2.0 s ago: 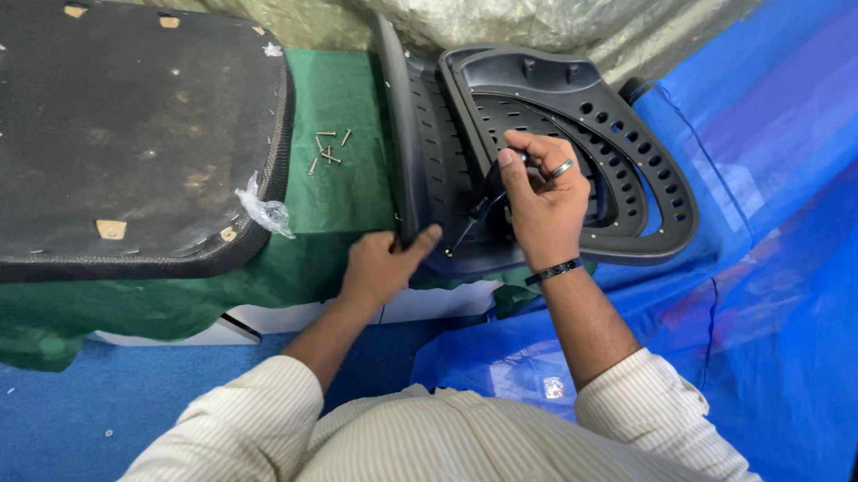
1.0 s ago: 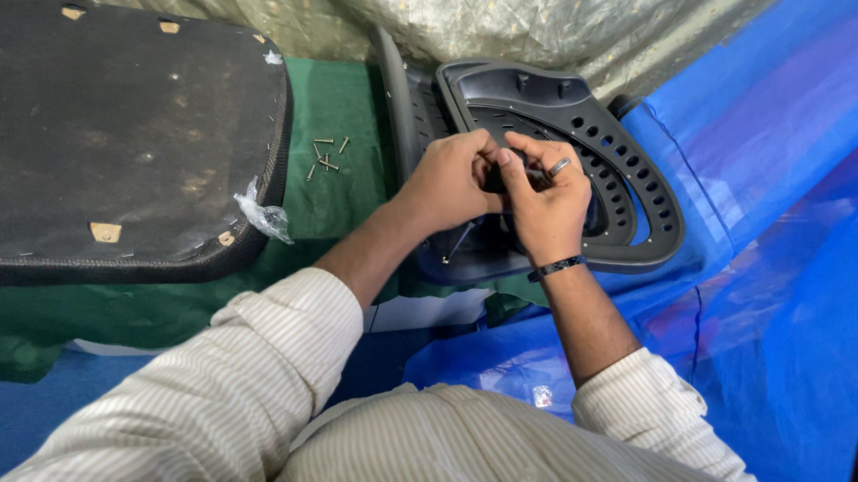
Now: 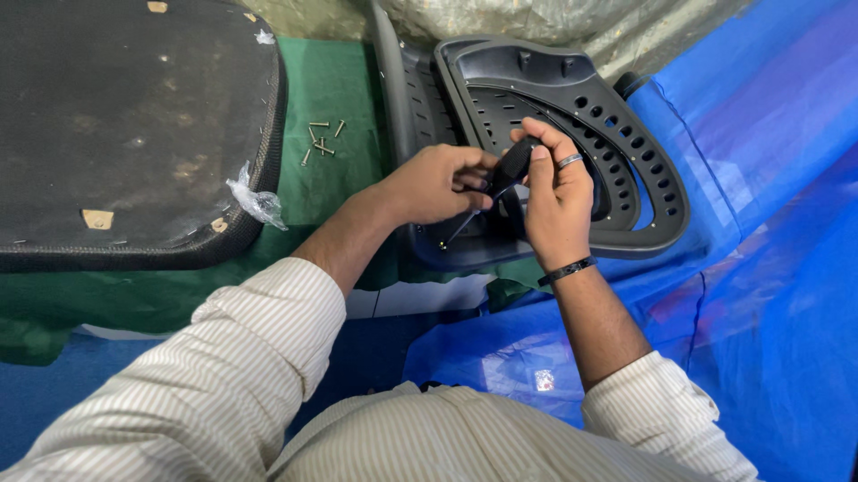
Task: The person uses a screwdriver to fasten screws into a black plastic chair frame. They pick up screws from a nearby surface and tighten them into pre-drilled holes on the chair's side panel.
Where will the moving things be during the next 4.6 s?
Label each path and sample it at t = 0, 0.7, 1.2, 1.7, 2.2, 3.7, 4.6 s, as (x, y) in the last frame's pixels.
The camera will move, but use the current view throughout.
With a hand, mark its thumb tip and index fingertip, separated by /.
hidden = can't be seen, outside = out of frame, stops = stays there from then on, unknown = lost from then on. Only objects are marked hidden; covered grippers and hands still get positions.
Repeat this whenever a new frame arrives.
left hand: (489, 208)/(499, 182) (486, 222)/(478, 199) (481, 222)/(476, 203) (483, 217)/(475, 195) (481, 217)/(474, 194) (485, 221)/(470, 196) (481, 225)/(466, 203)
right hand: (536, 147)/(525, 125) (514, 157)/(518, 131) (513, 160)/(514, 138) (517, 155)/(519, 129) (513, 160)/(510, 126) (520, 149)/(524, 132) (510, 165)/(512, 140)

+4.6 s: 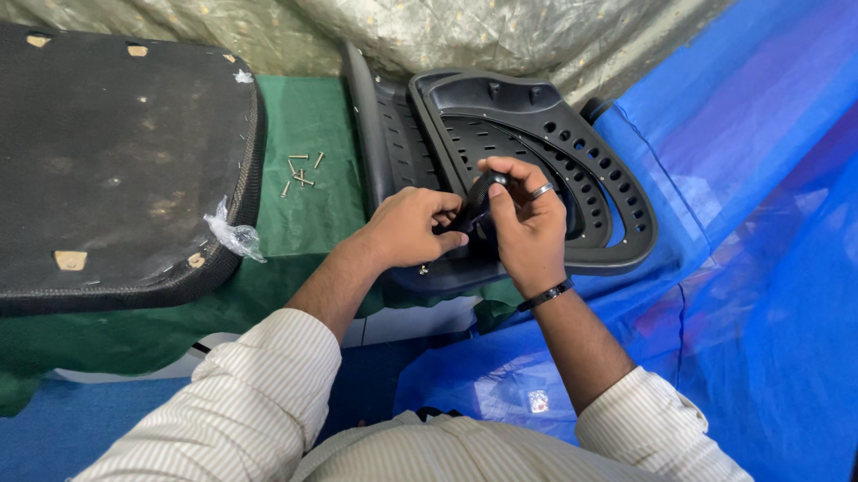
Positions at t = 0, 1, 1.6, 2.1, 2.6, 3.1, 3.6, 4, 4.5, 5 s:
left hand: (467, 247)/(451, 226) (475, 244)/(464, 215) (477, 239)/(469, 214) (468, 243)/(451, 216) (468, 238)/(461, 213) (475, 235)/(465, 212) stops
right hand: (491, 189)/(491, 165) (500, 180)/(506, 161) (508, 175)/(509, 156) (497, 178)/(501, 158) (495, 182)/(501, 149) (490, 187)/(504, 148) (506, 179)/(505, 146) (496, 180)/(503, 143) (504, 175)/(496, 155) (513, 172)/(502, 156)

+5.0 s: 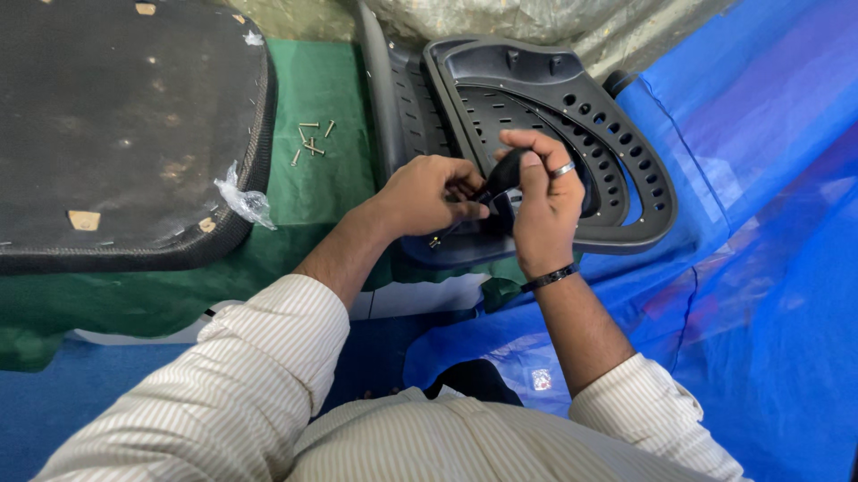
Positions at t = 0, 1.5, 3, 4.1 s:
black perforated plastic chair frame: (511, 143) (511, 143) (493, 152) (494, 149)
left hand: (487, 220)/(480, 195) (480, 193)/(456, 178) (423, 238)/(421, 256) (427, 242)/(424, 255)
right hand: (526, 153)/(516, 136) (525, 152)/(523, 161) (468, 134)/(468, 130) (513, 123)/(521, 108)

